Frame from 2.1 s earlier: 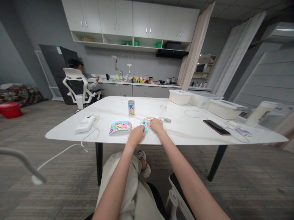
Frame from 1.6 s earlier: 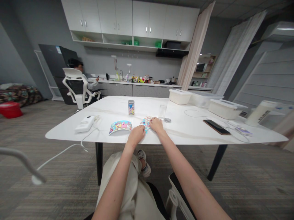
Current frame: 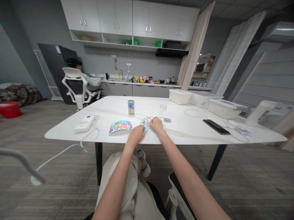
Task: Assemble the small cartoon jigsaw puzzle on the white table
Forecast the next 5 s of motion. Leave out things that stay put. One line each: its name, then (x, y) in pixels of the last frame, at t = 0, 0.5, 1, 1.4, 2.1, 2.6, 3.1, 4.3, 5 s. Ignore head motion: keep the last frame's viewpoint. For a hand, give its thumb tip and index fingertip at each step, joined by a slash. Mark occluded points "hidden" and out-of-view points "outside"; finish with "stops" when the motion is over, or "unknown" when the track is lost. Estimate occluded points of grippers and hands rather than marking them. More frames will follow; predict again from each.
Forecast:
right hand: (152, 121)/(152, 122) (153, 122)/(151, 122) (153, 121)/(151, 122) (153, 122)/(152, 119) (151, 122)/(151, 122) (152, 121)/(151, 122) (152, 121)/(151, 122) (145, 119)/(144, 116) (147, 121)/(144, 122)

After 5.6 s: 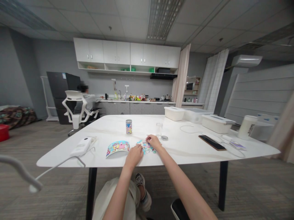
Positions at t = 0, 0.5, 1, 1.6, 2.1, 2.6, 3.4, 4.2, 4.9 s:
small puzzle piece: hidden hidden (147, 139) (150, 136) (152, 136) (154, 135) hidden hidden hidden
right hand: (148, 141)/(146, 140) (146, 141)/(145, 141) (147, 139)/(145, 140) (150, 135)/(150, 136) (152, 134)/(152, 134) (155, 133)/(157, 131) (151, 135)/(152, 134) (155, 138)/(152, 137) (159, 149)/(158, 145)

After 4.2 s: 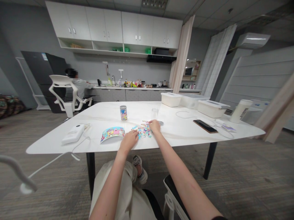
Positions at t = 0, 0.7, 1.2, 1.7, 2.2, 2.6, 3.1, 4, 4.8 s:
left hand: (137, 135)/(139, 134) (136, 135)/(136, 132) (138, 134)/(139, 132) (139, 136)/(139, 135) (136, 136)/(140, 135) (135, 137)/(140, 136) (138, 137)/(143, 136) (138, 136)/(141, 135) (142, 133)/(144, 132)
right hand: (150, 123)/(148, 123) (154, 134)/(153, 130) (155, 134)/(153, 133) (157, 133)/(156, 132) (155, 134)/(151, 134) (157, 136)/(152, 136) (158, 135)/(153, 132) (158, 134)/(158, 134) (158, 134)/(156, 131)

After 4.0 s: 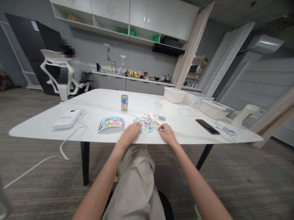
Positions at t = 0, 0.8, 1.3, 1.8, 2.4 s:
left hand: (138, 129)/(141, 128) (143, 126)/(145, 126) (152, 126)/(153, 125) (149, 123)/(149, 125) (151, 127)/(153, 125)
right hand: (160, 130)/(159, 129) (159, 129)/(157, 126) (154, 130)/(152, 126) stops

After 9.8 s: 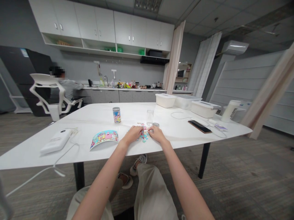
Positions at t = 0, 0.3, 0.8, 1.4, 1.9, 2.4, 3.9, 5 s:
left hand: (141, 132)/(143, 133) (141, 132)/(143, 132) (140, 132)/(142, 133) (133, 123)/(133, 123) (130, 127)/(130, 127) (131, 128)/(133, 129) (130, 127)/(131, 129) (134, 129)/(136, 131)
right hand: (149, 132)/(148, 132) (150, 132)/(148, 131) (152, 132)/(148, 133) (147, 129)/(146, 129) (136, 123)/(134, 125) (138, 125)/(136, 124) (143, 125)/(136, 124) (143, 124)/(138, 125)

